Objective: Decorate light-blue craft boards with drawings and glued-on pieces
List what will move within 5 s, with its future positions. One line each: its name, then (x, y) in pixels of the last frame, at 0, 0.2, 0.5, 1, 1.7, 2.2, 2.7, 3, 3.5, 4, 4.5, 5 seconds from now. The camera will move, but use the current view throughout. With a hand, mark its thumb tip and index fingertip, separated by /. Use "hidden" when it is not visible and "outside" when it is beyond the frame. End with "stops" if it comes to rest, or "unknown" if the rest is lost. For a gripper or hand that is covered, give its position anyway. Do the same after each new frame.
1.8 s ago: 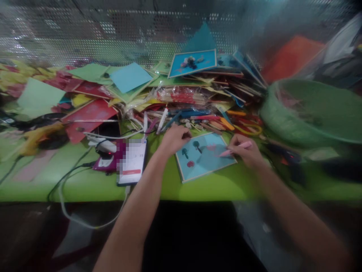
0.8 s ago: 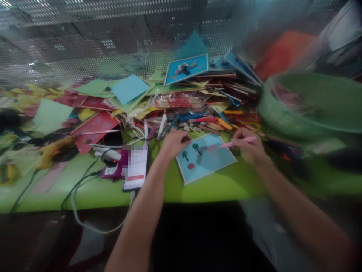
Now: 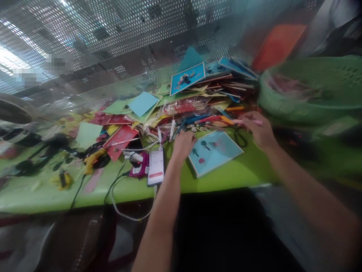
pink marker: (247, 122) (248, 121) (251, 118) (251, 117) (249, 120) (250, 120) (251, 121) (251, 122) (247, 125) (235, 121) stops
left hand: (195, 140)/(195, 142) (195, 139)/(196, 139) (195, 137)/(197, 133) (194, 135)/(192, 130) (192, 133)/(188, 129) (197, 137)/(196, 132) (198, 140)/(202, 137) (198, 142)/(203, 140) (200, 143)/(203, 140) (196, 145)/(203, 143) (191, 139)/(195, 137) (184, 141)/(183, 139)
right hand: (242, 118)/(242, 120) (243, 117)/(242, 118) (244, 117)/(243, 117) (243, 117)/(242, 118) (242, 117)/(240, 119) (242, 119)/(241, 118) (245, 121)/(243, 120) (245, 122)/(243, 121) (240, 126)/(239, 122) (227, 121)/(229, 121) (229, 123)/(228, 126) (228, 121)/(229, 125)

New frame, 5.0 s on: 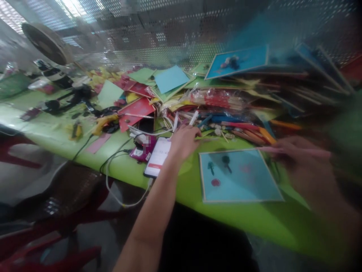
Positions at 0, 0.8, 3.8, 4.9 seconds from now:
left hand: (200, 140)/(200, 137) (198, 131)/(201, 129) (180, 114)/(185, 111) (197, 133)/(201, 124)

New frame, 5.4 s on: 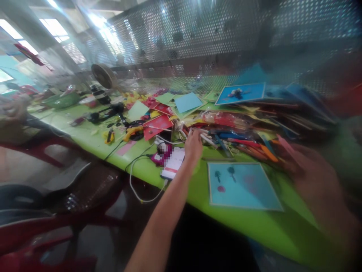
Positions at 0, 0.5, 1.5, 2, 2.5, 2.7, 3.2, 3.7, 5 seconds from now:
pink marker: hidden (290, 151) (292, 149) (291, 148) (267, 156) (265, 156) (263, 159) (258, 160) (246, 147)
left hand: (199, 138)/(204, 134) (200, 140)/(201, 138) (192, 138)/(195, 137) (195, 135)/(195, 135) (238, 146)/(241, 146) (243, 149)/(245, 149) (250, 151)/(251, 153) (252, 154)/(249, 155) (218, 135)/(219, 132)

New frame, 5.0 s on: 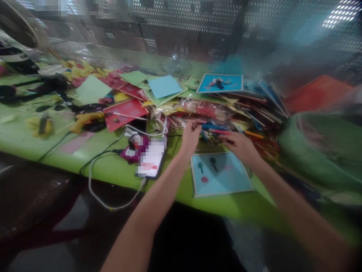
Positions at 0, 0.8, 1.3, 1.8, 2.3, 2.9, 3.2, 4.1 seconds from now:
left hand: (201, 126)/(202, 123) (230, 143)/(232, 141) (228, 143)/(228, 141) (224, 143)/(227, 140) (225, 144)/(228, 142) (228, 140)/(225, 141) (224, 139)/(223, 137) (223, 143)/(223, 142)
right hand: (224, 142)/(219, 139) (224, 142)/(230, 140) (226, 143)/(228, 142) (227, 142)/(228, 146) (231, 143)/(234, 151) (233, 141)/(235, 148) (234, 135)/(235, 146) (231, 137)/(233, 139)

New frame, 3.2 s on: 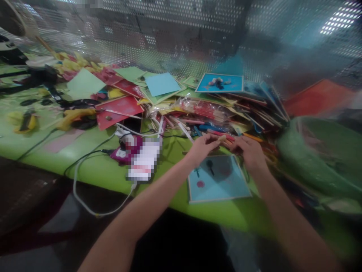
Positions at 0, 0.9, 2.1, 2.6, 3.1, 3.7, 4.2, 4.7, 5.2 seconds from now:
small brown decorative piece: (222, 139) (224, 142) (223, 142) (223, 147) (229, 159) (226, 172) stops
left hand: (223, 141)/(221, 139) (221, 145)/(221, 144) (226, 144)/(226, 141) (226, 145)/(219, 145) (219, 136)/(215, 140) (218, 133)/(214, 139) (208, 127)/(206, 132) (209, 130)/(209, 134) (224, 141)/(223, 137)
right hand: (233, 138)/(234, 148) (229, 139)/(232, 141) (223, 147)/(224, 142) (224, 150)/(218, 141) (226, 162)/(227, 158) (227, 176)/(226, 170) (235, 149)/(232, 148) (222, 139)/(218, 137) (221, 140)/(221, 139)

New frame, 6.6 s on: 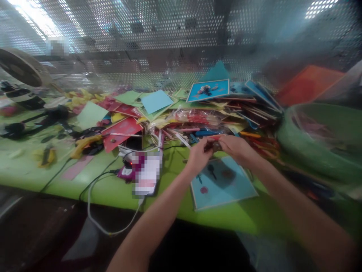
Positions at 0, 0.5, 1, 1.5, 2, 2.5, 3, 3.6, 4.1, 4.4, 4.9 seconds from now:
left hand: (213, 150)/(216, 143) (216, 150)/(216, 147) (216, 149)/(215, 147) (215, 149)/(214, 148) (215, 149)/(214, 147) (216, 149)/(214, 148) (215, 149)/(214, 147) (216, 149)/(214, 148) (214, 149)/(212, 148) (214, 149)/(212, 148) (220, 146)/(212, 144)

